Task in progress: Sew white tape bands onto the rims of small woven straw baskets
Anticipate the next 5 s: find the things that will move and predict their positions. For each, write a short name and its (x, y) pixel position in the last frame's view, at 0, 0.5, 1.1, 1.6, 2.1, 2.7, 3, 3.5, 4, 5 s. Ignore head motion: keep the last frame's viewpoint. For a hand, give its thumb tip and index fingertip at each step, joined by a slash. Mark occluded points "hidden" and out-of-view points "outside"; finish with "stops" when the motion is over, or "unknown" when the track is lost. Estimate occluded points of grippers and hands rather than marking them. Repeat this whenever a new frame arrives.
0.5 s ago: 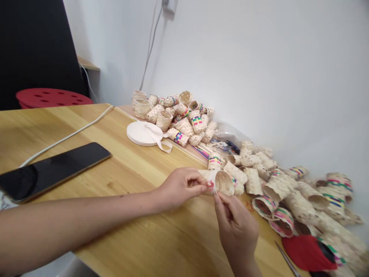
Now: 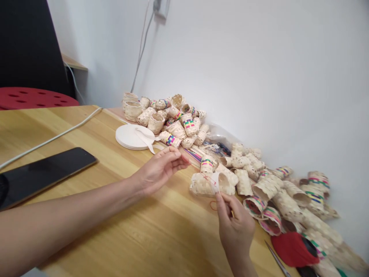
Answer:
small woven straw basket with white tape rim: (208, 185) (213, 183) (219, 180) (191, 201) (209, 188) (210, 187) (198, 194) (198, 190) (197, 191) (192, 202)
needle with red thread: (199, 171) (201, 186) (209, 196) (197, 209) (202, 201) (199, 196) (201, 205) (201, 206) (201, 207) (202, 212)
left hand: (182, 154)/(178, 158) (193, 172)/(193, 170) (196, 203)/(188, 207) (197, 204)/(207, 200) (201, 195)/(195, 198) (190, 195)/(190, 196) (193, 187)/(205, 180) (193, 201)/(189, 206) unknown
right hand: (218, 196)/(216, 198) (226, 195)/(221, 197) (232, 194)/(228, 195) (206, 210)/(200, 212) (206, 205)/(205, 201) (209, 203)/(207, 199) (207, 205)/(203, 204) (212, 204)/(210, 195) (207, 207)/(202, 206) (208, 209)/(204, 212)

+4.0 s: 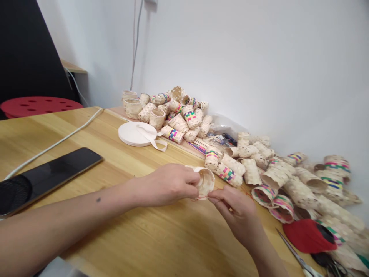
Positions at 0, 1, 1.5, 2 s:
small woven straw basket with white tape rim: (201, 182) (196, 193) (192, 211) (188, 207)
needle with red thread: (206, 198) (207, 202) (220, 200) hidden
right hand: (212, 197)/(207, 197) (213, 199)/(209, 202) (226, 191)/(224, 200) unknown

